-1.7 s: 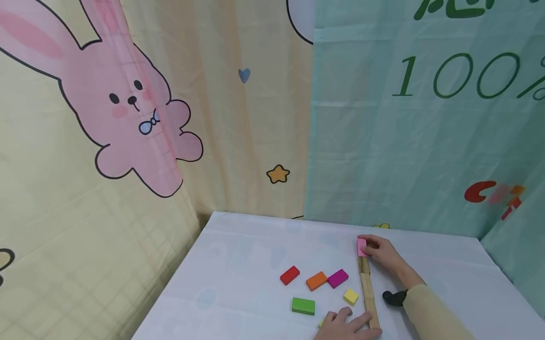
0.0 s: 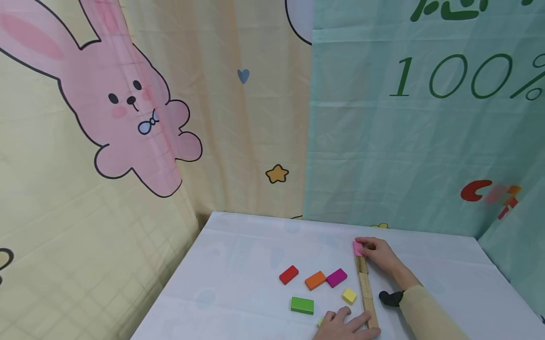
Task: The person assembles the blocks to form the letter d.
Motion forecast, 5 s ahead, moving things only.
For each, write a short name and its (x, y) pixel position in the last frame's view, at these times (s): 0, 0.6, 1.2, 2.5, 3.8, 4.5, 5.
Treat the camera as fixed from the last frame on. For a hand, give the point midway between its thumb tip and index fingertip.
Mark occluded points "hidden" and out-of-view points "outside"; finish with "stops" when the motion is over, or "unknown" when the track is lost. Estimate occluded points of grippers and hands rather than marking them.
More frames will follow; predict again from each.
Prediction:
left hand: outside outside outside outside outside (370, 336) (358, 308)
right hand: (357, 246) (357, 246) (357, 251) (362, 288) (366, 304) stops

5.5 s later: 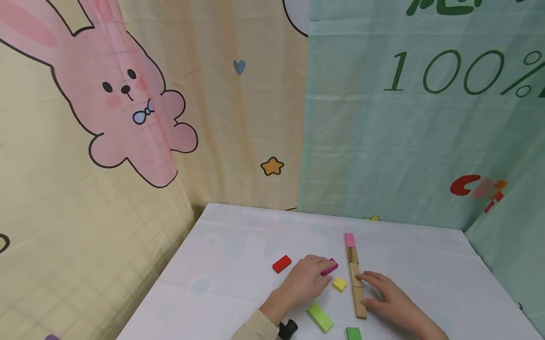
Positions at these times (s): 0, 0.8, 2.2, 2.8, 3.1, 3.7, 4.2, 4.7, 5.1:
magenta block: (330, 267) (328, 266) (330, 264) (330, 264) (331, 263) (333, 261) (335, 260) stops
left hand: (334, 274) (329, 271) (327, 268) (328, 267) (329, 265) (331, 263) (333, 262) stops

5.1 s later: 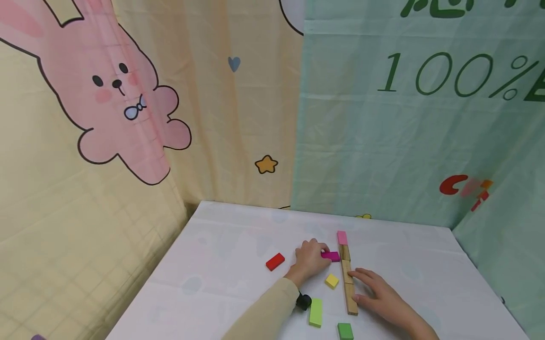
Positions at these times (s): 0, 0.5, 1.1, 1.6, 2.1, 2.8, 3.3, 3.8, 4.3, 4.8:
left hand: (328, 259) (330, 260) (330, 261) (330, 261) (330, 261) (330, 260) (330, 260) (326, 257) (319, 259) (309, 266)

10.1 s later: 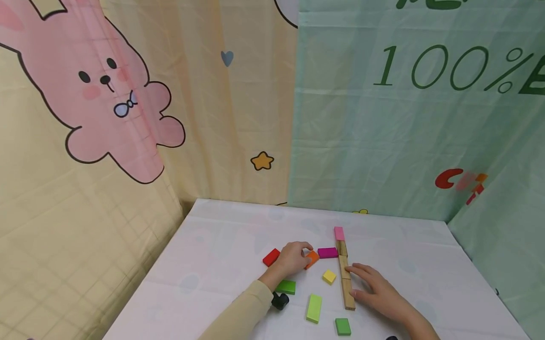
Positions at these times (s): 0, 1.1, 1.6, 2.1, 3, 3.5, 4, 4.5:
left hand: (311, 257) (311, 257) (311, 257) (308, 256) (296, 269) (291, 278) (291, 286) (290, 289)

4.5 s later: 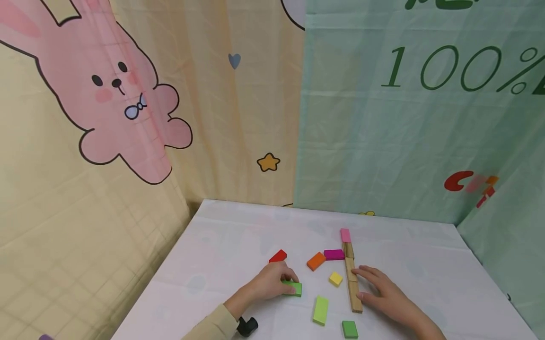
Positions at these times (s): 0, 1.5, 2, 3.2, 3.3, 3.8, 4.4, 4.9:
long green block: (292, 289) (293, 286) (298, 284) (303, 279) stops
left hand: (296, 291) (298, 287) (302, 283) (306, 275) stops

